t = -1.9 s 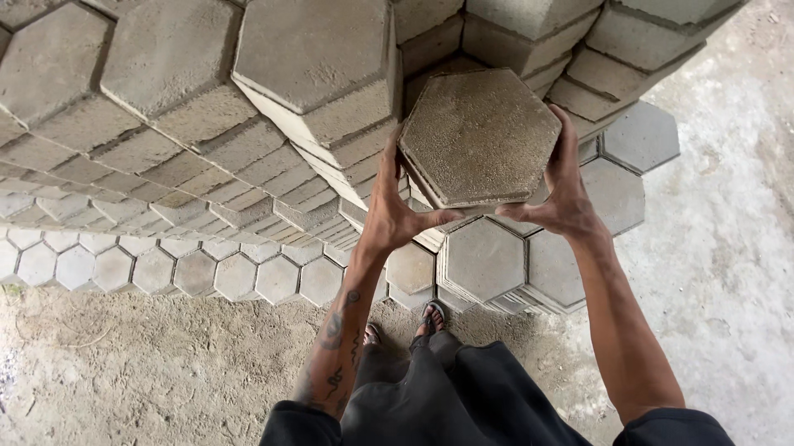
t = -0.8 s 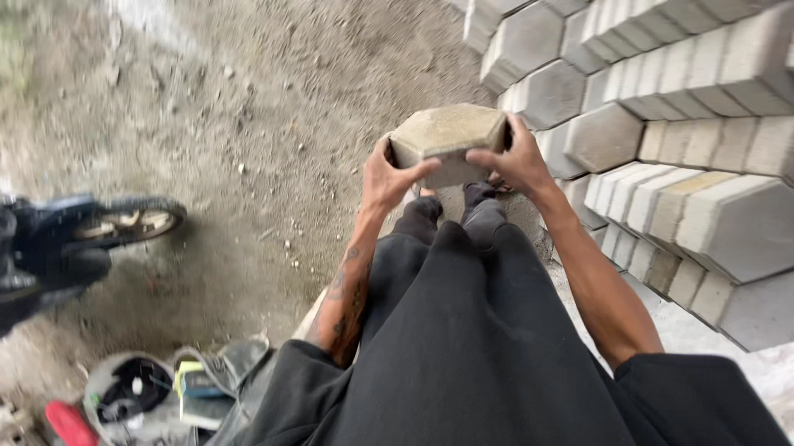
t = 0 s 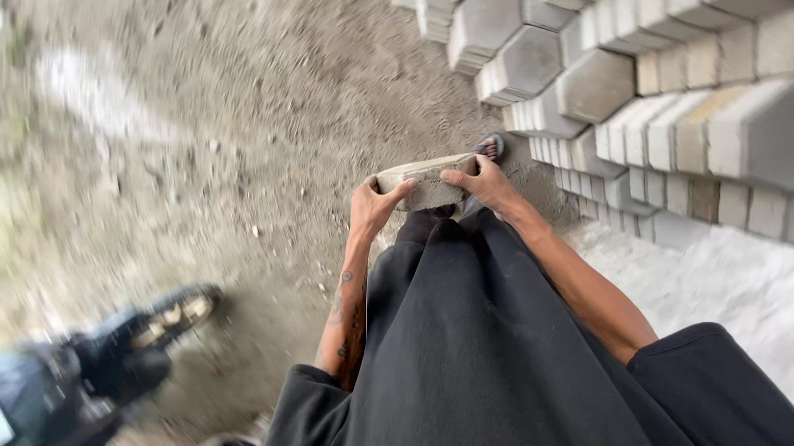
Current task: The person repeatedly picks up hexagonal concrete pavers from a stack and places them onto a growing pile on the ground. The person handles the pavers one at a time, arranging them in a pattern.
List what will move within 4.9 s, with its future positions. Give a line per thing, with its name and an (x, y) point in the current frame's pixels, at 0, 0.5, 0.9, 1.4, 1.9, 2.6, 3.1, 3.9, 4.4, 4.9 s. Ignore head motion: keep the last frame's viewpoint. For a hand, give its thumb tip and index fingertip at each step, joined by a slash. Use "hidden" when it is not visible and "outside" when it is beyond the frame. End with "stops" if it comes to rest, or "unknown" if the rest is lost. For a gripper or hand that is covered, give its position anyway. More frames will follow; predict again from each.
brownish hexagonal concrete paver: (428, 182) (530, 143) (581, 120) (595, 100) (601, 95) (600, 96) (601, 95) (609, 92) (604, 105) (604, 105)
left hand: (418, 185)/(391, 196) (555, 128)/(503, 113) (583, 76)/(569, 80) (589, 75)/(600, 61) (586, 70)/(586, 75) (596, 62)/(595, 59) (569, 83)/(568, 79) (591, 68)/(592, 67) (549, 101)/(528, 111) (571, 103)/(565, 101)
right hand: (437, 174)/(460, 161) (575, 128)/(570, 146) (590, 125)/(622, 133) (575, 104)/(629, 120) (574, 108)/(605, 124) (570, 115)/(599, 125) (590, 107)/(611, 112) (607, 118)/(604, 121) (607, 126)/(584, 131) (662, 132)/(644, 139)

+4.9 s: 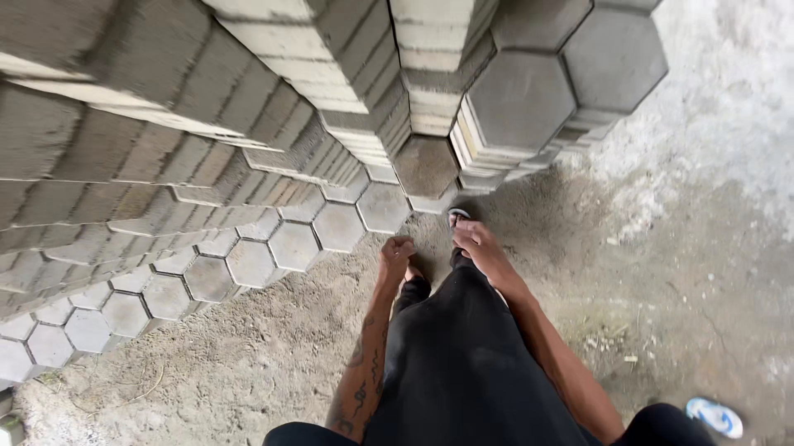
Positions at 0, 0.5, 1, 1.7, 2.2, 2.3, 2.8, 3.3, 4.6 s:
gray hexagonal concrete paver: hidden outside outside outside outside outside (461, 122) (425, 412) (453, 401)
left hand: (410, 244)/(408, 241) (453, 79)/(437, 55) (486, 0)/outside (546, 23)/outside (539, 38)/outside (539, 30)/outside (517, 214)/(383, 183) (455, 443)/outside (450, 419)/(431, 409)
right hand: (453, 234)/(458, 226) outside outside outside (568, 1)/outside outside (542, 193)/(513, 32) (444, 428)/(399, 361) (442, 425)/(451, 361)

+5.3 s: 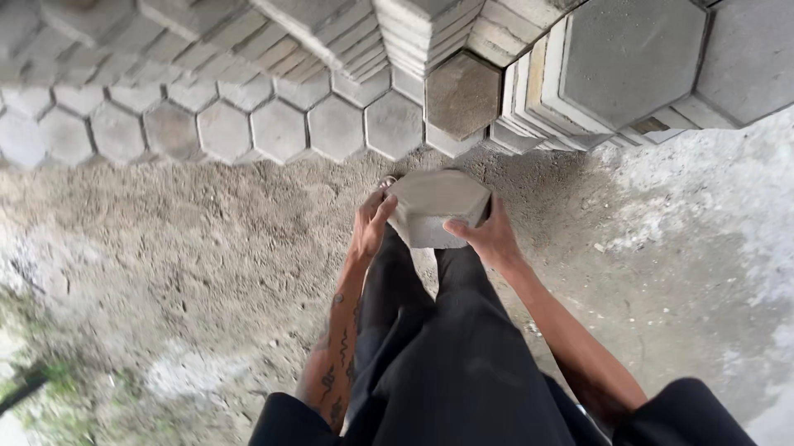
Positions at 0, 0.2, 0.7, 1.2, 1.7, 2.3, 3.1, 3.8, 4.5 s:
gray hexagonal concrete paver: (438, 206) (453, 144) (459, 115) (461, 113) (468, 85) (465, 88) (463, 98) stops
left hand: (397, 198)/(392, 187) (408, 140)/(410, 126) (430, 112)/(427, 89) (423, 118)/(424, 109) (429, 95)/(431, 81) (431, 96)/(432, 83) (432, 105)/(435, 95) (424, 148)/(418, 154) (431, 135)/(436, 128)
right hand: (440, 229)/(484, 189) (445, 191)/(505, 134) (442, 159)/(500, 132) (441, 153)/(486, 137) (448, 127)/(488, 105) (473, 115)/(480, 105) (487, 124)/(499, 124) (484, 145)/(478, 146) (571, 144)/(551, 135)

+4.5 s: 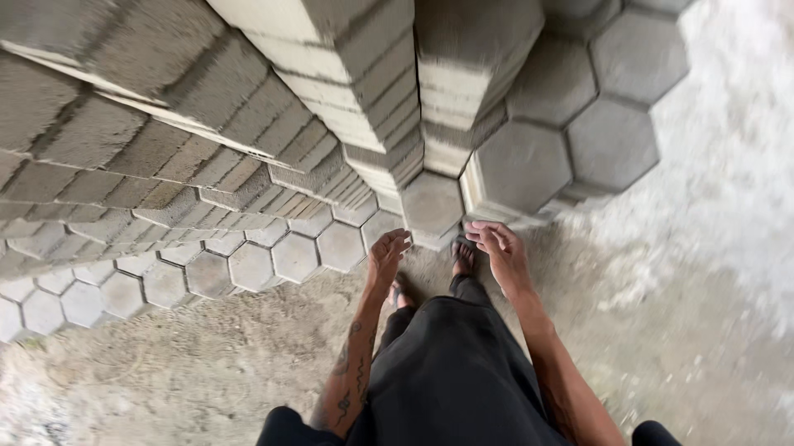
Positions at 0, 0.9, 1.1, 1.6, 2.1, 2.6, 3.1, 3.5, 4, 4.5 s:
gray hexagonal concrete paver: (478, 25) (482, 33) (492, 54) (498, 55) (496, 61) (478, 136) (397, 373) outside (413, 434) (426, 311)
left hand: (401, 238)/(404, 232) (482, 119)/(446, 82) (473, 123)/(428, 92) (508, 137)/(431, 84) (519, 131)/(435, 79) (499, 212)/(410, 170) (430, 401)/(377, 405) outside outside/(402, 444) (393, 307)/(400, 309)
right hand: (482, 228)/(472, 225) (542, 57)/(552, 53) (564, 94)/(539, 103) (561, 99)/(575, 4) (543, 117)/(557, 4) (529, 192)/(532, 78) (421, 390)/(388, 324) outside/(409, 427) (405, 439)/(418, 388) (426, 313)/(457, 284)

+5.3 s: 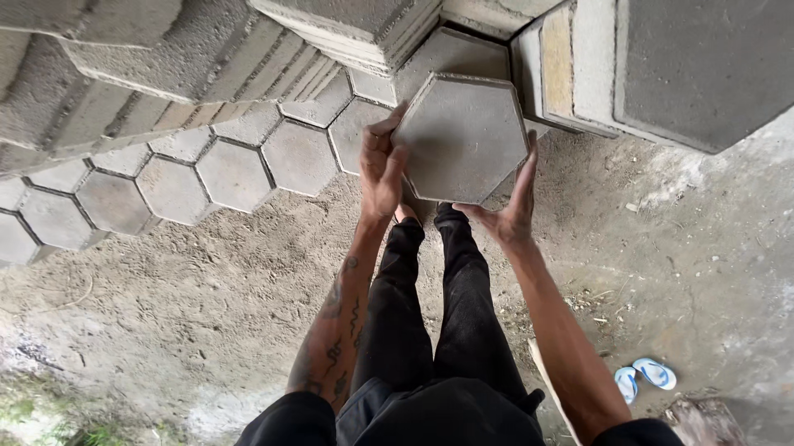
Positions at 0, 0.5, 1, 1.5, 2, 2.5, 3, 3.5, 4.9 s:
gray hexagonal concrete paver: (462, 139) (460, 107) (460, 83) (460, 80) (458, 88) (460, 90) (459, 74) stops
left hand: (406, 142)/(402, 117) (404, 143)/(409, 128) (400, 114)/(396, 91) (406, 106)/(392, 78) (404, 115)/(402, 108) (409, 127)/(405, 113) (431, 220)/(423, 249) (559, 168)/(562, 136) unknown
right hand: (453, 204)/(539, 145) (450, 182)/(509, 147) (447, 161)/(505, 124) (461, 162)/(508, 122) (518, 139)/(504, 123) (521, 140)/(508, 130) (504, 238)/(497, 227) unknown

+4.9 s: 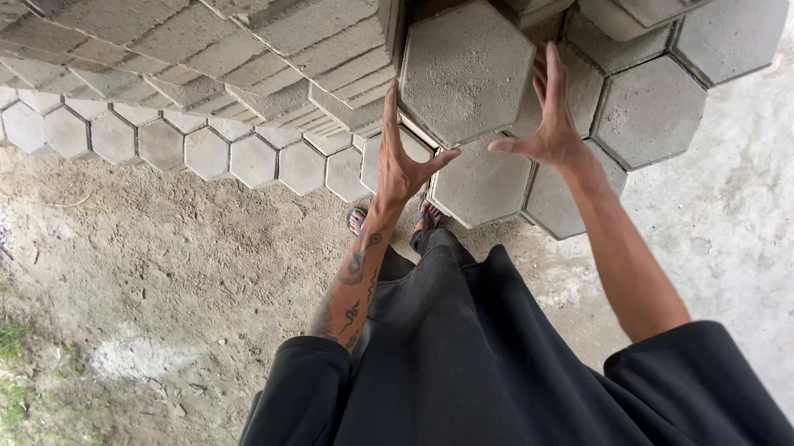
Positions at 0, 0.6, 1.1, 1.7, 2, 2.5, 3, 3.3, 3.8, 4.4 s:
gray hexagonal concrete paver: (468, 74) (456, 96) (315, 279) (301, 426) (299, 426) (325, 356) (368, 239) (380, 211) (390, 192) (396, 168)
left hand: (459, 153)/(390, 92) (450, 171)/(384, 108) (356, 321)/(282, 300) (304, 430)/(316, 428) (301, 431)/(313, 427) (318, 357)/(317, 349) (356, 282)/(332, 220) (358, 251)/(346, 189) (364, 223)/(350, 186) (367, 199)/(357, 159)
right hand: (495, 145)/(550, 48) (478, 162)/(528, 68) (365, 309)/(342, 227) (291, 440)/(308, 394) (290, 431)/(307, 393) (317, 358)/(358, 319) (376, 278)/(424, 230) (373, 256)/(430, 220) (382, 235)/(421, 228) (381, 219)/(416, 211)

